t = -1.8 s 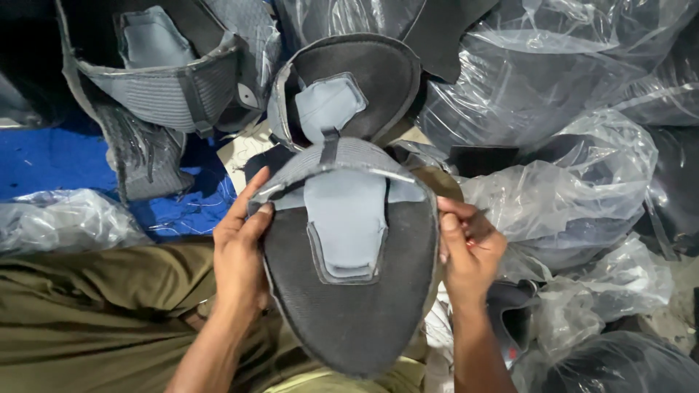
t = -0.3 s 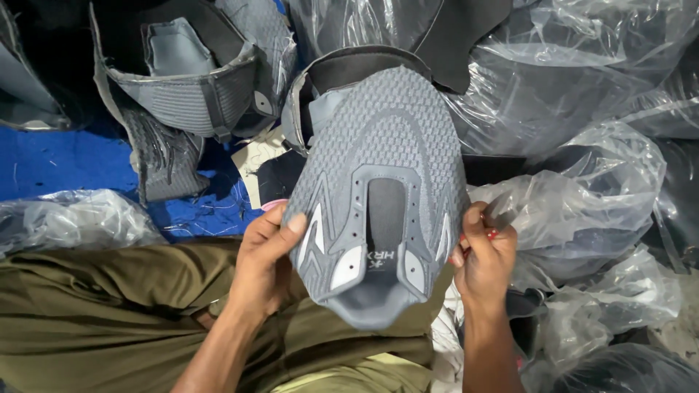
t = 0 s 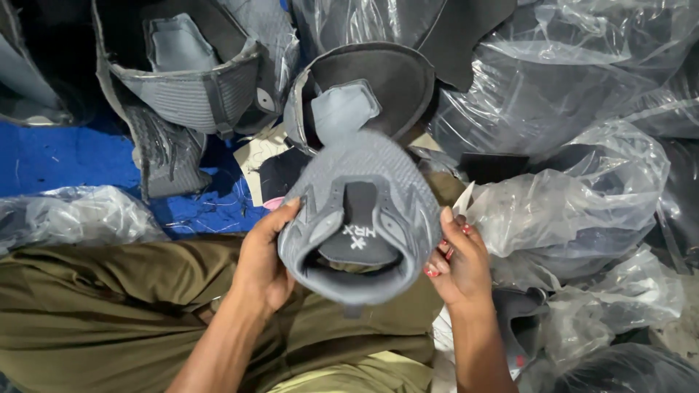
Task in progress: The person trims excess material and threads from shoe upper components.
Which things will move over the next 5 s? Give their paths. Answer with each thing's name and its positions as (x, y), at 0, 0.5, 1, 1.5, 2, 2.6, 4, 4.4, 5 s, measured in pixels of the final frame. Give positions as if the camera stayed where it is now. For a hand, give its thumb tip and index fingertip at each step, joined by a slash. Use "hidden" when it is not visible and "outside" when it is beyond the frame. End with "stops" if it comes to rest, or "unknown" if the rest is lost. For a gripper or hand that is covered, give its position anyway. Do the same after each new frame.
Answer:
grey knit shoe upper: (358, 218) (354, 218) (360, 219) (347, 206) (329, 217) (348, 237) hidden hidden hidden
red-handled thread snips: (461, 218) (455, 212) (452, 202) (450, 210) (427, 231) (420, 200) hidden hidden hidden
left hand: (297, 208)/(317, 206) (285, 205)/(310, 202) (286, 211)/(312, 203) (309, 257)/(313, 235) (269, 220)/(282, 222) (337, 207)/(319, 199) unknown
right hand: (453, 212)/(453, 231) (443, 210)/(444, 223) (447, 203)/(432, 204) (434, 217)/(430, 227) (406, 233)/(418, 246) (402, 204)/(415, 217) unknown

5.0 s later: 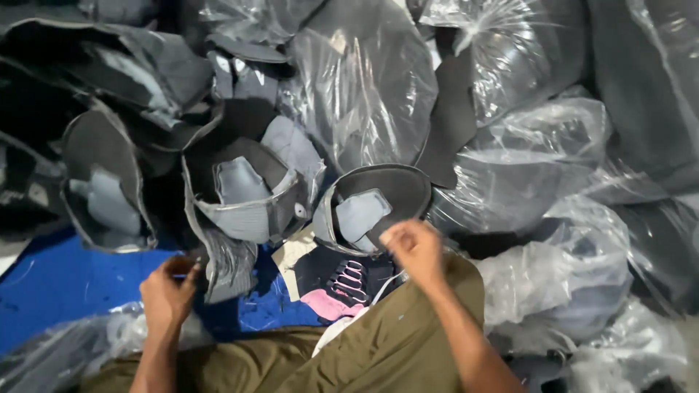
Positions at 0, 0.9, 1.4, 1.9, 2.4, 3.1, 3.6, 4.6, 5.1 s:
grey knit shoe upper: (371, 207) (381, 232) (356, 280) (388, 315) (417, 335) (415, 317) stops
red-handled thread snips: hidden (458, 228) (419, 245) (449, 251) (479, 302) (480, 295) (482, 302) (454, 326) (453, 322)
left hand: (200, 264)/(192, 260) (173, 274)/(163, 269) (306, 287)/(316, 272) (382, 370)/(379, 338) (383, 335)/(376, 314) (436, 341)/(408, 326) (426, 350)/(421, 343) (427, 349)/(421, 349) (424, 358)/(422, 355)
right hand: (388, 237)/(394, 236) (435, 223)/(445, 224) (403, 256)/(417, 261) (426, 263)/(430, 252) (454, 300)/(461, 299) (451, 298)/(459, 293) (459, 300)/(468, 290) (439, 333)/(448, 311) (441, 327)/(452, 313)

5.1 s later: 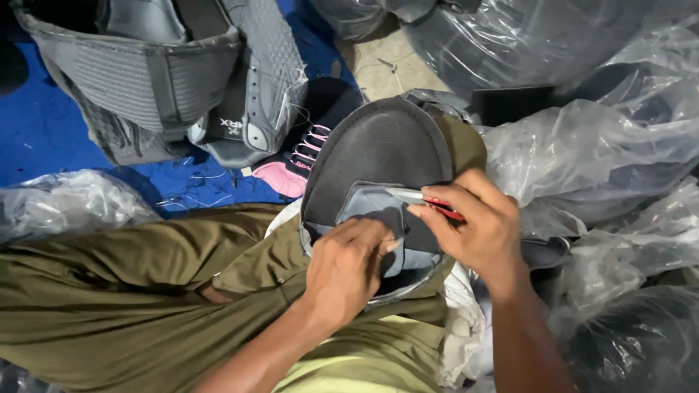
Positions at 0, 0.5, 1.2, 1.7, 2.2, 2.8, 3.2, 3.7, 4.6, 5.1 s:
grey knit shoe upper: (374, 196) (369, 194) (367, 209) (366, 208) (367, 206) (366, 201) (361, 195) (346, 188) (330, 183) (318, 180)
red-handled thread snips: (428, 202) (391, 205) (447, 182) (448, 184) (450, 181) (449, 180) (441, 176) (343, 206) (283, 199) (268, 223)
left hand: (384, 244)/(381, 241) (380, 248)/(376, 244) (380, 270)/(380, 266) (193, 231)/(150, 203) (278, 238)/(277, 230) (275, 240)/(279, 225) (264, 222)/(267, 228) (256, 216)/(265, 218) (252, 223)/(249, 224) (249, 224)/(247, 226)
right hand: (412, 207)/(428, 190) (386, 218)/(394, 194) (422, 187)/(440, 155) (420, 189)/(429, 172) (424, 187)/(437, 169) (422, 185)/(435, 169) (418, 183)/(434, 171) (330, 225)/(335, 184) (274, 214)/(291, 202) (272, 241)/(285, 216)

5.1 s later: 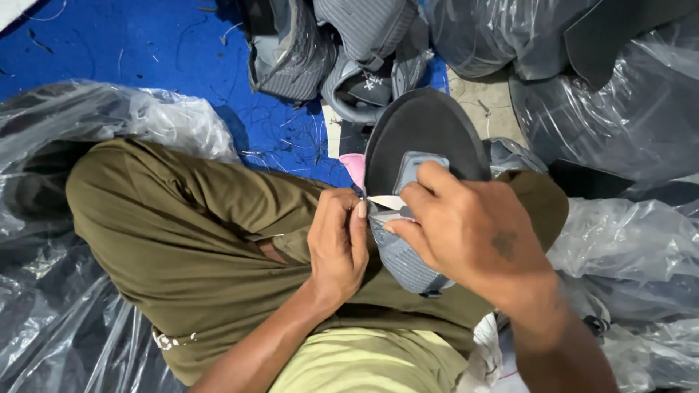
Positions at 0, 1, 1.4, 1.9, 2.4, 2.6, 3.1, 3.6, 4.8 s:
grey knit shoe upper: (424, 188) (382, 181) (384, 180) (385, 184) (387, 185) (384, 186) (382, 186) (384, 193) (419, 195)
red-handled thread snips: (395, 210) (346, 195) (333, 195) (334, 195) (335, 194) (335, 194) (350, 196) (375, 172) (453, 254)
left hand: (359, 204)/(358, 205) (315, 190)/(314, 194) (306, 192)/(303, 202) (312, 199)/(307, 201) (312, 201)/(309, 205) (312, 198)/(309, 198) (272, 178)/(270, 174) (326, 226)/(330, 207) (401, 248)/(404, 222)
right hand: (392, 226)/(415, 209) (351, 209)/(366, 178) (338, 206)/(356, 184) (321, 189)/(334, 189) (324, 197)/(340, 188) (340, 208)/(356, 184) (346, 214)/(358, 197) (375, 184)/(375, 173) (437, 268)/(462, 234)

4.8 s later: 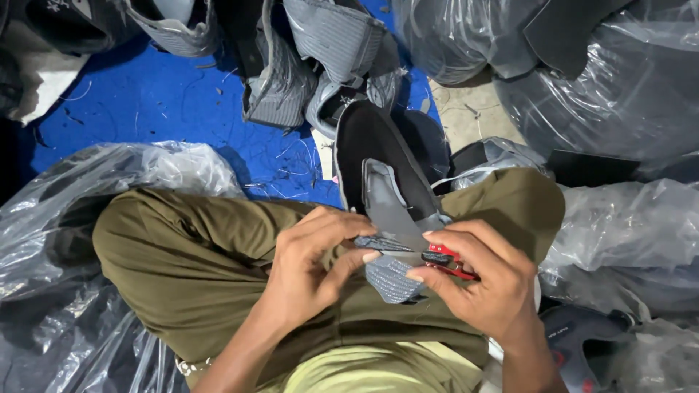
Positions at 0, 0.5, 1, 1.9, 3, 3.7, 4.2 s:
grey knit shoe upper: (384, 202) (393, 199) (403, 182) (491, 188) (487, 238) (489, 247) (482, 241)
red-handled thread snips: (426, 255) (453, 252) (431, 242) (574, 262) (533, 227) (536, 234) (521, 219)
left hand: (370, 254)/(368, 229) (365, 222)/(357, 223) (371, 215)/(368, 218) (299, 178)/(276, 159) (480, 245)/(450, 184) (474, 202)/(474, 190) (473, 206)/(474, 197)
right hand: (412, 270)/(433, 235) (418, 271)/(439, 238) (418, 253)/(442, 222) (516, 274)/(527, 241) (504, 226)/(534, 212) (516, 241)/(538, 219) (495, 217)/(515, 207)

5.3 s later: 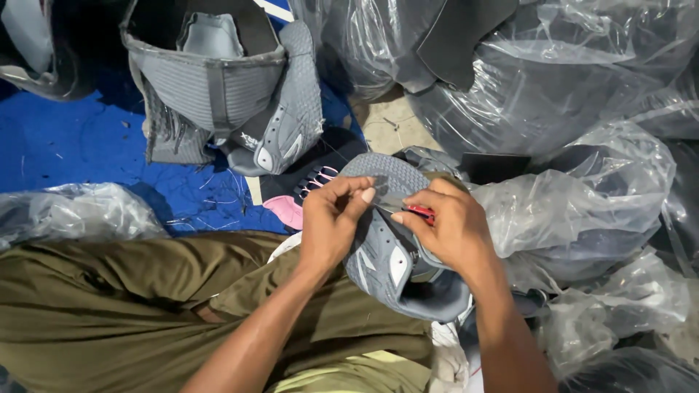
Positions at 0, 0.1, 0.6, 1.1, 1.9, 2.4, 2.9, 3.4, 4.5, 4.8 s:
grey knit shoe upper: (402, 236) (401, 236) (403, 248) (414, 258) (375, 186) (349, 192) (368, 193) (373, 187) (378, 189) (370, 186)
red-handled thread snips: (413, 212) (414, 214) (450, 214) (485, 227) (454, 162) (430, 163) (442, 156) (444, 155) (434, 221) (429, 223)
left hand: (370, 192)/(371, 185) (369, 194)/(370, 190) (339, 206)/(329, 187) (359, 219)/(365, 196) (302, 178)/(309, 182) (193, 166)/(204, 178) (277, 191)/(291, 172) (316, 204)/(320, 201) (372, 194)/(375, 206) (379, 218)/(375, 212)
right hand: (395, 218)/(409, 203) (397, 217)/(409, 206) (425, 220)/(437, 192) (470, 242)/(470, 233) (443, 170)/(429, 157) (418, 175)/(403, 163) (435, 167)/(409, 160) (435, 158)/(423, 151) (412, 225)/(424, 203) (417, 221)/(425, 207)

